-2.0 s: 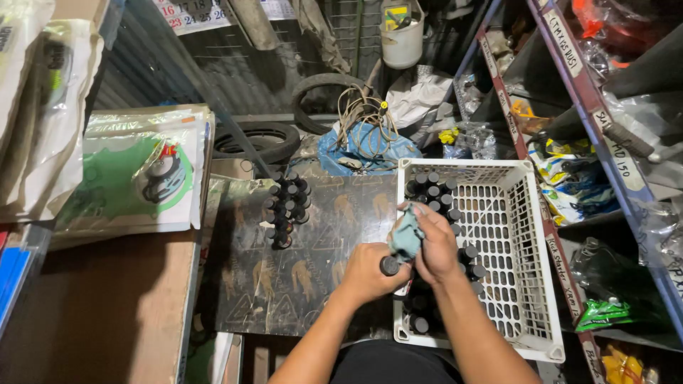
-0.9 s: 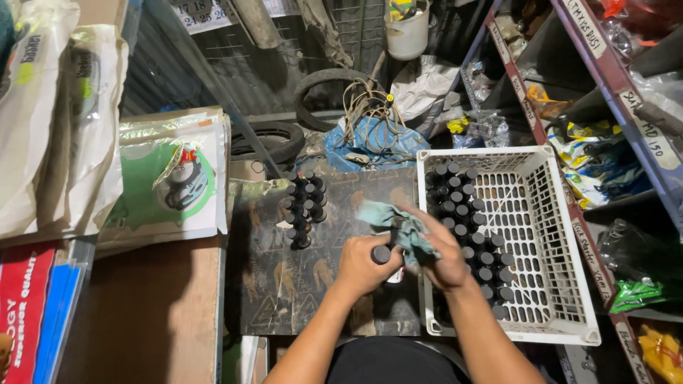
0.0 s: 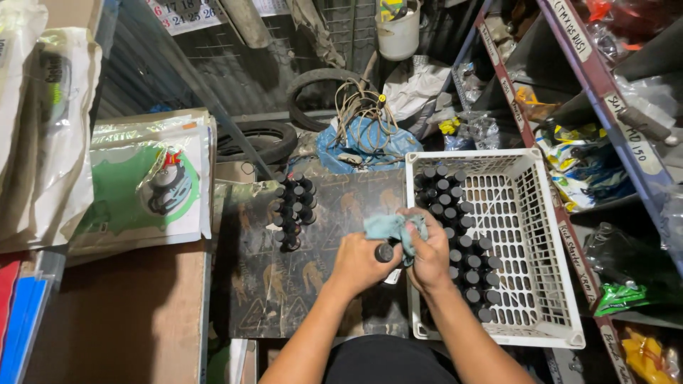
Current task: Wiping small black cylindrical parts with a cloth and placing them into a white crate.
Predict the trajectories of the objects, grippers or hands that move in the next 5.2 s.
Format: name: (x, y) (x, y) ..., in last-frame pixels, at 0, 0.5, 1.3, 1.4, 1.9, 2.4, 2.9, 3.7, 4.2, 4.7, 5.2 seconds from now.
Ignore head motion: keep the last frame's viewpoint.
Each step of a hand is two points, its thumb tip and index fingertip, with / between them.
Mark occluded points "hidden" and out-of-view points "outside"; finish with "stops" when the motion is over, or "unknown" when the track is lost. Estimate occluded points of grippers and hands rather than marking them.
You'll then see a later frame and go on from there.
light teal cloth: (395, 228) (431, 225) (391, 231) (396, 252) (402, 248) (399, 226) (414, 247) (401, 273) (401, 230) (403, 250) (458, 234)
small black capped bottle: (385, 258) (403, 263) (364, 262) (364, 267) (368, 256) (389, 247) (394, 237) (360, 237) (339, 237) (360, 246) (384, 256)
small black capped bottle: hidden hidden (380, 239) (381, 253) (391, 245) (435, 212) (402, 224) (383, 239) (361, 225) (378, 249) (404, 239)
left hand: (403, 250)/(382, 260) (423, 256)/(400, 261) (387, 257)/(366, 228) (387, 268)/(378, 246) (390, 266)/(373, 237) (414, 249)/(398, 256) (420, 235)/(400, 247) (394, 237)/(387, 230) (366, 216)/(357, 213) (389, 256)/(380, 248) (399, 242)/(402, 231)
right hand: (411, 223)/(408, 214) (441, 206)/(437, 188) (400, 215)/(401, 223) (412, 212)/(414, 243) (414, 214)/(418, 239) (412, 221)/(414, 214) (395, 245)/(406, 244) (400, 226)/(386, 247) (408, 214)/(403, 195) (410, 217)/(396, 228) (479, 196)/(446, 186)

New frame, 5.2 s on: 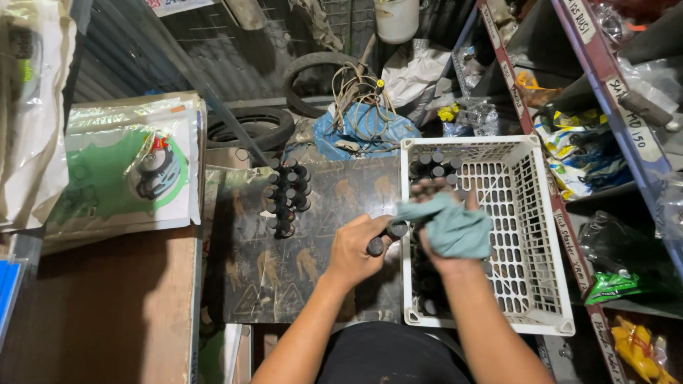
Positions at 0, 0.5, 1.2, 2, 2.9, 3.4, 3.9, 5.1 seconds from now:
light teal cloth: (452, 226) (414, 244) (468, 266) (500, 265) (440, 314) (437, 335) (485, 277) (471, 241)
small black capped bottle: (376, 247) (393, 249) (449, 258) hidden (412, 290) (405, 315) (429, 277) (454, 219)
small black capped bottle: (396, 230) (410, 232) (452, 238) (496, 244) hidden hidden (459, 265) (471, 216)
left hand: (391, 234)/(394, 223) (409, 234)/(407, 229) (455, 248)/(453, 248) (494, 253)/(494, 238) (435, 284)/(426, 272) (426, 306)/(422, 294) (455, 271)/(449, 257) (452, 224)/(458, 210)
right hand: (474, 187)/(441, 177) (415, 220)/(410, 215) (466, 228)/(448, 218) (508, 221)/(490, 233) (439, 272)/(424, 260) (433, 291)/(417, 289) (481, 266)/(487, 238) (469, 223)/(466, 214)

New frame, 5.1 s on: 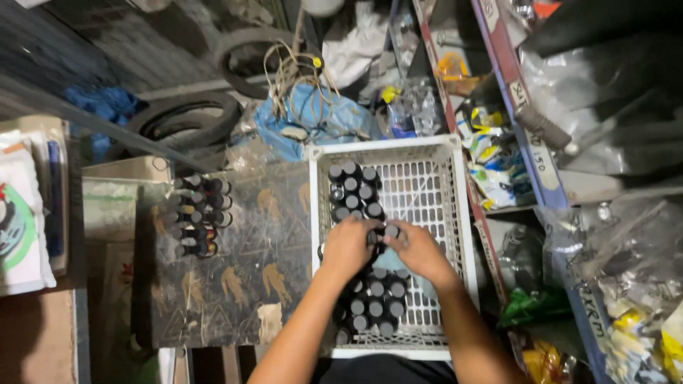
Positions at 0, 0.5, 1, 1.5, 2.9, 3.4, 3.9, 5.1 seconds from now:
light teal cloth: (392, 259) (387, 251) (294, 262) (283, 253) (244, 309) (220, 309) (197, 319) (278, 282)
small black capped bottle: (371, 238) (336, 235) (281, 277) (239, 259) (233, 284) (227, 291) (227, 294) (265, 292)
small black capped bottle: (392, 233) (386, 238) (377, 246) stops
left hand: (369, 244)/(376, 227) (354, 239)/(334, 221) (287, 260)/(278, 235) (230, 248)/(250, 242) (230, 295)/(243, 308) (224, 295)/(235, 311) (226, 296)/(236, 306) (271, 286)/(262, 298)
right hand: (388, 241)/(391, 227) (408, 216)/(398, 205) (292, 253)/(290, 234) (283, 246)/(289, 238) (240, 274)/(226, 276) (212, 296)/(206, 258) (178, 279)/(183, 297) (281, 253)/(268, 273)

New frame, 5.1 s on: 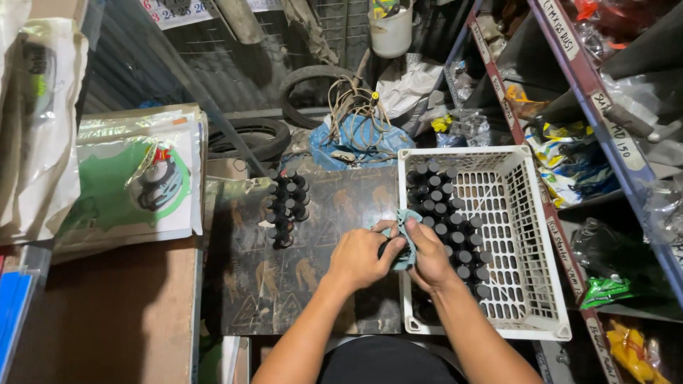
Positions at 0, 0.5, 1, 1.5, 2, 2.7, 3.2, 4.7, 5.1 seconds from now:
light teal cloth: (404, 239) (394, 247) (397, 217) (367, 233) (392, 228) (402, 221) (392, 232) (406, 214) (423, 216)
small black capped bottle: (388, 250) (381, 239) (373, 229) (354, 240) (379, 245) (378, 241) (380, 242) (389, 234) (391, 230)
left hand: (402, 240)/(378, 259) (396, 241)/(387, 257) (372, 224)/(363, 249) (368, 239)/(353, 253) (399, 248)/(371, 258) (374, 233)/(386, 252) (387, 248)/(388, 228) (397, 236)/(399, 233) (398, 233)/(395, 229)
right hand: (410, 213)/(393, 233) (402, 221)/(386, 216) (406, 200)/(397, 197) (363, 226)/(359, 216) (387, 209)/(375, 210) (406, 199)/(395, 196) (404, 220)/(387, 215) (411, 205)/(401, 209) (445, 198)/(410, 194)

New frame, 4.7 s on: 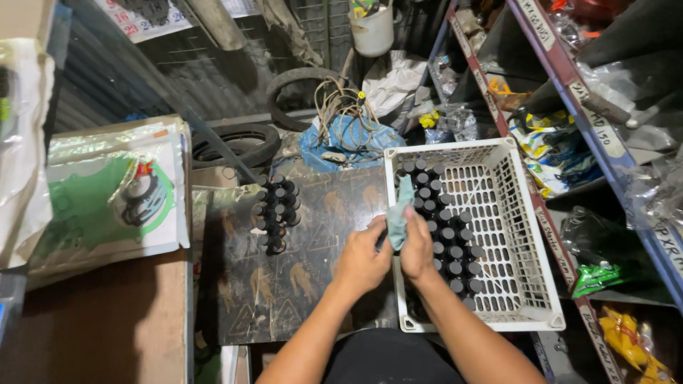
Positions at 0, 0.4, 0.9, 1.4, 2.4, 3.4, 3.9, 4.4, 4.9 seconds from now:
light teal cloth: (399, 215) (415, 216) (400, 221) (391, 232) (400, 235) (408, 236) (394, 224) (406, 234) (412, 218)
small black capped bottle: (382, 237) (383, 232) (377, 244) (368, 246) (382, 261) (390, 248) (384, 232) (379, 216) (368, 224)
left hand: (390, 238)/(392, 235) (391, 236)/(388, 231) (384, 248)/(382, 237) (377, 243)/(378, 237) (380, 243)/(383, 274) (386, 237)/(385, 268) (381, 234)/(365, 194) (376, 216)/(378, 215) (380, 233)/(366, 217)
right hand: (403, 206)/(394, 210) (437, 197)/(402, 195) (400, 211)/(384, 221) (385, 225)/(372, 219) (400, 221)/(384, 232) (410, 216)/(383, 229) (388, 239)/(383, 259) (396, 252)/(408, 230) (393, 220)/(388, 211)

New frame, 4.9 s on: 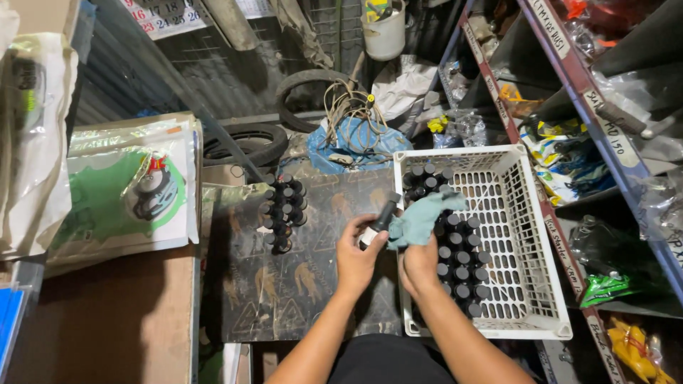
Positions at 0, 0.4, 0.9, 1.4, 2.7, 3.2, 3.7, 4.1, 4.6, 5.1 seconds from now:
light teal cloth: (422, 219) (398, 228) (384, 241) (415, 220) (423, 239) (430, 240) (382, 242) (358, 258) (325, 281) (366, 289)
small black capped bottle: (378, 223) (367, 220) (383, 221) (391, 241) (413, 249) (416, 248) (414, 229) (363, 238) (295, 244) (344, 264)
left hand: (390, 233)/(375, 216) (369, 227)/(364, 217) (378, 230)/(375, 221) (403, 240)/(397, 230) (426, 263)/(406, 253) (387, 228)/(405, 249) (379, 257)/(376, 224) (382, 239)/(375, 229) (315, 234)/(308, 230) (338, 246)/(329, 263)
right hand: (403, 219)/(398, 211) (387, 233)/(391, 219) (385, 236)/(393, 213) (415, 207)/(407, 213) (428, 212)/(429, 226) (416, 224)/(404, 243) (382, 226)/(375, 214) (349, 252)/(364, 243) (323, 290)/(318, 232) (363, 250)/(362, 240)

